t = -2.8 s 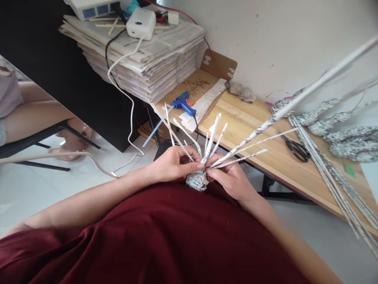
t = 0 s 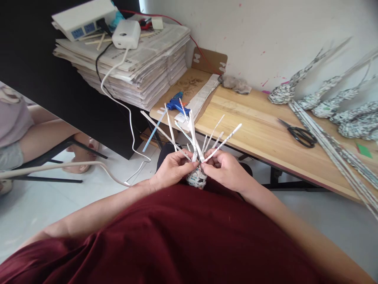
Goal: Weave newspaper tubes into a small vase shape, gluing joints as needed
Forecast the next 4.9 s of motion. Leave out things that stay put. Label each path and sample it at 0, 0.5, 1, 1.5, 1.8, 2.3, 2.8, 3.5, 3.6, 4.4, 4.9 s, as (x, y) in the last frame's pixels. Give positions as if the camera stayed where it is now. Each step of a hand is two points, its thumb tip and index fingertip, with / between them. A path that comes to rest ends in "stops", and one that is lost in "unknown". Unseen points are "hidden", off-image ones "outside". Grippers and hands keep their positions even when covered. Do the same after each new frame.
partly woven newspaper vase with spread tube spokes: (197, 176) (198, 175) (198, 174) (198, 173) (198, 175) (201, 175) (203, 175) (202, 176) (201, 177) (205, 176) (208, 174)
left hand: (201, 164)/(195, 162) (202, 161)/(196, 162) (197, 162)/(199, 162) (198, 162)/(199, 160) (197, 163)/(198, 161) (203, 163)/(200, 161) (203, 160)/(198, 161) (192, 166)/(198, 167) (192, 165)/(198, 167) (175, 166)/(182, 160) (191, 162)/(200, 154)
right hand: (201, 167)/(204, 166) (201, 159)/(204, 162) (201, 156)/(206, 157) (201, 157)/(205, 164) (203, 160)/(207, 166) (207, 157)/(209, 164) (204, 163)/(205, 162) (199, 164)/(204, 169) (199, 165)/(204, 169) (206, 163)/(207, 165) (209, 159)/(209, 158)

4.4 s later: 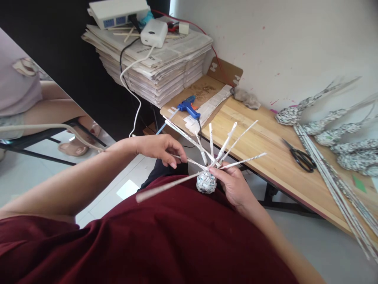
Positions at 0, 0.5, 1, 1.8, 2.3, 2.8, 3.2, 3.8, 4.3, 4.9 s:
partly woven newspaper vase with spread tube spokes: (206, 181) (209, 179) (206, 180) (207, 181) (208, 182) (207, 183) (210, 180) (213, 183) stops
left hand: (179, 166)/(186, 162) (195, 165)/(204, 159) (205, 165)/(201, 152) (204, 170)/(209, 169) (207, 168)/(208, 169) (211, 169)/(206, 168) (213, 167)/(207, 166) (215, 169)/(209, 171) (216, 171)/(215, 169) (215, 160)/(214, 165)
right hand: (210, 168)/(210, 170) (213, 165)/(213, 164) (209, 166)/(208, 164) (210, 168)/(209, 166) (211, 171)/(212, 168) (211, 170)/(211, 168) (222, 167)/(217, 165) (222, 173)/(223, 171) (219, 173)/(219, 171) (225, 167)/(226, 171)

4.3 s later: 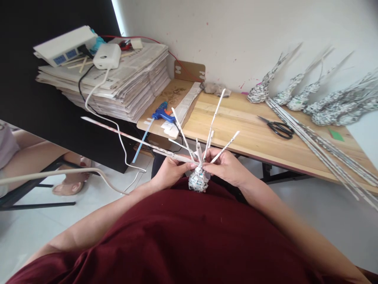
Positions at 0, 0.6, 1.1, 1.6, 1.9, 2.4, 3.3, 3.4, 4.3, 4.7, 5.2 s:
left hand: (198, 165)/(198, 164) (194, 156)/(198, 161) (196, 159)/(196, 163) (196, 161)/(198, 162) (194, 158)/(193, 159) (198, 165)/(196, 163) (198, 161)/(198, 158) (199, 160)/(199, 157) (199, 159)/(201, 159) (196, 156)/(204, 155) (198, 159)/(199, 154)
right hand: (201, 167)/(202, 164) (203, 159)/(208, 162) (206, 156)/(206, 161) (199, 167)/(203, 164) (199, 165)/(203, 165) (199, 169)/(202, 166) (197, 168)/(199, 165) (198, 166)/(201, 164) (200, 167)/(201, 167) (197, 170)/(200, 166) (196, 171)/(198, 166)

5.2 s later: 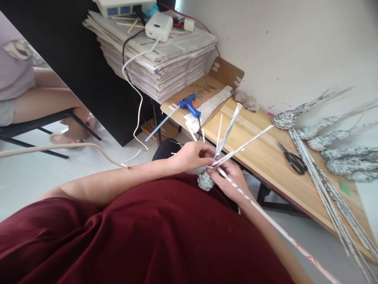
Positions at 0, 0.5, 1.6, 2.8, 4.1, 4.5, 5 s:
left hand: (215, 162)/(215, 157) (214, 158)/(208, 159) (200, 149)/(206, 146) (206, 169)/(206, 168) (216, 163)/(216, 158) (208, 162)/(216, 161) (205, 156)/(210, 158)
right hand: (207, 172)/(210, 168) (208, 169)/(212, 170) (211, 166)/(212, 171) (212, 165)/(212, 170) (213, 169)/(214, 174) stops

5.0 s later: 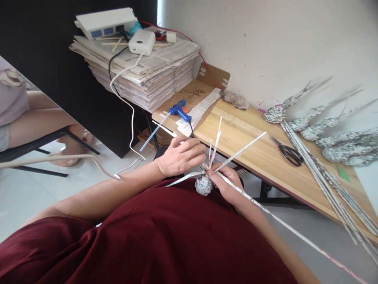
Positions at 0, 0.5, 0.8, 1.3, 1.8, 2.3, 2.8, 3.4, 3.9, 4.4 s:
partly woven newspaper vase with spread tube spokes: (204, 184) (204, 184) (203, 183) (203, 184) (203, 184) (204, 183) (207, 182) (229, 146) (251, 118) (261, 120)
left hand: (198, 159)/(203, 161) (182, 152)/(188, 154) (193, 167)/(198, 159) (203, 167)/(202, 167) (201, 172)/(205, 170) (205, 162)/(205, 164) (211, 173)/(213, 170) (240, 133)/(241, 131) (262, 106)/(258, 108) (278, 109)/(271, 111)
right hand: (207, 171)/(209, 176) (208, 170)/(210, 176) (207, 170)/(209, 176) (206, 171)/(208, 176) (206, 172)/(208, 174) (208, 172)/(211, 175) (213, 173)/(214, 175) (241, 136)/(240, 141) (262, 109)/(257, 113) (269, 114)/(266, 115)

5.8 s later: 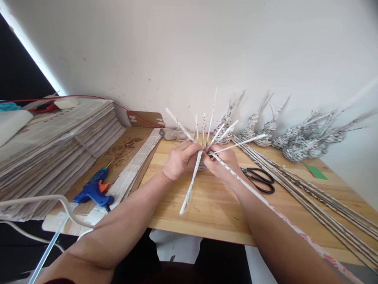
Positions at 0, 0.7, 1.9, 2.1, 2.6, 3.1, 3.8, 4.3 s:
left hand: (201, 151)/(202, 152) (199, 151)/(199, 151) (202, 147)/(198, 148) (201, 146)/(202, 146) (189, 134)/(189, 117) (203, 152)/(201, 150) (201, 152)/(198, 154) (200, 153)/(198, 152)
right hand: (202, 153)/(203, 156) (203, 154)/(201, 155) (206, 146)/(208, 151) (208, 144)/(212, 149) (209, 144)/(212, 149) (203, 150)/(206, 153) (201, 155)/(202, 153) (201, 153)/(206, 153)

